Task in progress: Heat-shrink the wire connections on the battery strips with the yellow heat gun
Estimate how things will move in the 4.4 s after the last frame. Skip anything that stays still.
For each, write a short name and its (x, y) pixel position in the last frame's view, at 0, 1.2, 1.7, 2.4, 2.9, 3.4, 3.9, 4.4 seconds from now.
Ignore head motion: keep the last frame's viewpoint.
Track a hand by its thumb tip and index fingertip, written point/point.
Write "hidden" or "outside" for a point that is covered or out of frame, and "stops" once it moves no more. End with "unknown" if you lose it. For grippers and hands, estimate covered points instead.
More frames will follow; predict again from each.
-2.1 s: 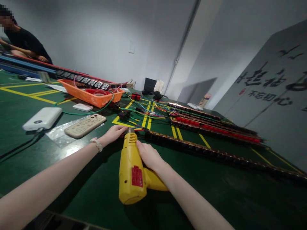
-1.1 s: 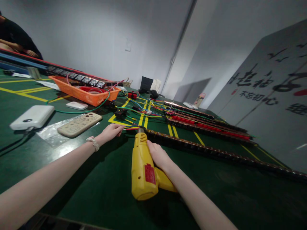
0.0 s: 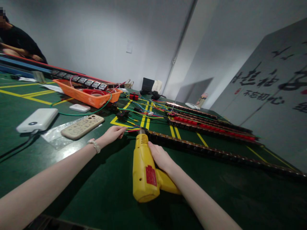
yellow heat gun: (146, 168) (130, 170) (134, 170) (146, 168) (147, 169) (141, 166) (140, 162) (127, 159)
left hand: (127, 128)/(121, 137) (127, 128)/(125, 134) (127, 128)/(124, 135) (126, 130)/(122, 134) (127, 132)/(124, 131) (127, 130)/(124, 130) (126, 125)/(124, 129) (125, 123)/(124, 127)
right hand: (148, 141)/(144, 148) (134, 140)/(132, 149) (138, 140)/(135, 149) (149, 141)/(145, 147) (150, 141)/(146, 148) (144, 139)/(141, 145) (143, 139)/(141, 145) (133, 136)/(132, 143)

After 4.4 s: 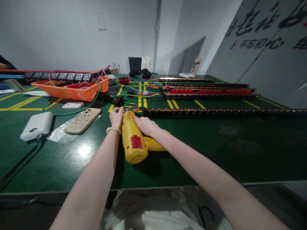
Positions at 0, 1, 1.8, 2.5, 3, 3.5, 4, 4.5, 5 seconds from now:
yellow heat gun: (134, 137) (146, 136) (133, 139) (148, 136) (148, 137) (148, 136) (145, 137) (132, 138) (134, 139)
right hand: (133, 116)/(135, 124) (146, 113)/(148, 122) (134, 115)/(138, 126) (148, 114)/(150, 125) (149, 115)/(149, 123) (150, 115)/(151, 124) (147, 114)/(149, 126) (135, 116)/(138, 126) (136, 116)/(140, 127)

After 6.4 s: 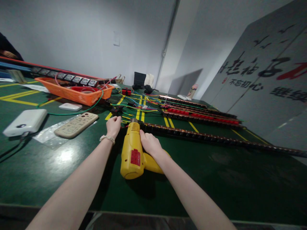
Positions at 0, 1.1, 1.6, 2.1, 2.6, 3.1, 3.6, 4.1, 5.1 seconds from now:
yellow heat gun: (133, 151) (121, 152) (126, 152) (137, 152) (137, 152) (126, 152) (125, 152) (135, 152) (126, 153)
colored wire leads of battery strip: (127, 121) (133, 122) (133, 122) (127, 123) (126, 122) (131, 122) (131, 123) (126, 121) (132, 123)
right hand: (140, 129)/(140, 139) (131, 130)/(131, 139) (133, 131)/(133, 140) (143, 138)/(142, 145) (145, 146)/(141, 142) (136, 143)/(136, 142) (135, 144)/(134, 142) (144, 145)/(143, 144) (136, 145)/(136, 143)

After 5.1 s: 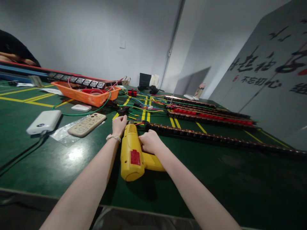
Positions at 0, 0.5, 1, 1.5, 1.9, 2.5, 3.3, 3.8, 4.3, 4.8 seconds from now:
yellow heat gun: (132, 153) (133, 152) (145, 153) (144, 153) (131, 152) (134, 152) (146, 152) stops
right hand: (142, 145)/(142, 143) (142, 145)/(142, 143) (153, 146)/(152, 145) (152, 145)/(152, 145) (141, 144)/(141, 143) (144, 144)/(143, 143) (154, 145)/(153, 145) unknown

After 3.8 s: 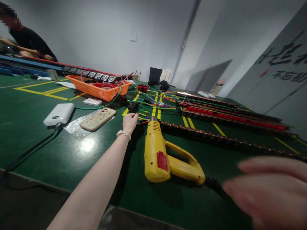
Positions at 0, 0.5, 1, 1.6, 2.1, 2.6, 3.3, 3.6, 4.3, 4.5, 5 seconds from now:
yellow heat gun: (157, 153) (157, 153) (155, 154) (142, 151) (156, 150) (158, 150) (143, 148) (143, 148) (144, 151) (150, 151) (157, 151)
colored wire leads of battery strip: (144, 121) (143, 121) (143, 121) (149, 120) (143, 119) (144, 120) (149, 119) (150, 119) (149, 119) (141, 118) (144, 119)

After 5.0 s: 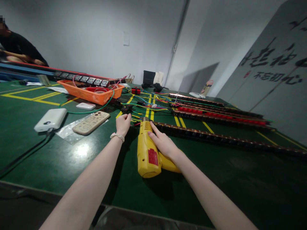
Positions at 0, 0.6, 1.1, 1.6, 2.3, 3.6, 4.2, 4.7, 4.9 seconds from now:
yellow heat gun: (149, 150) (148, 150) (136, 150) (136, 150) (147, 153) (142, 152) (139, 151) (135, 149) (138, 150)
colored wire leads of battery strip: (137, 120) (137, 121) (143, 121) (143, 121) (136, 122) (134, 121) (143, 122) stops
right hand: (149, 131)/(151, 122) (148, 131)/(152, 122) (136, 131)/(140, 122) (137, 131)/(142, 122) (147, 133)/(150, 125) (143, 132)/(146, 124) (145, 130)/(147, 139) (141, 129)/(142, 138) (143, 130)/(144, 139)

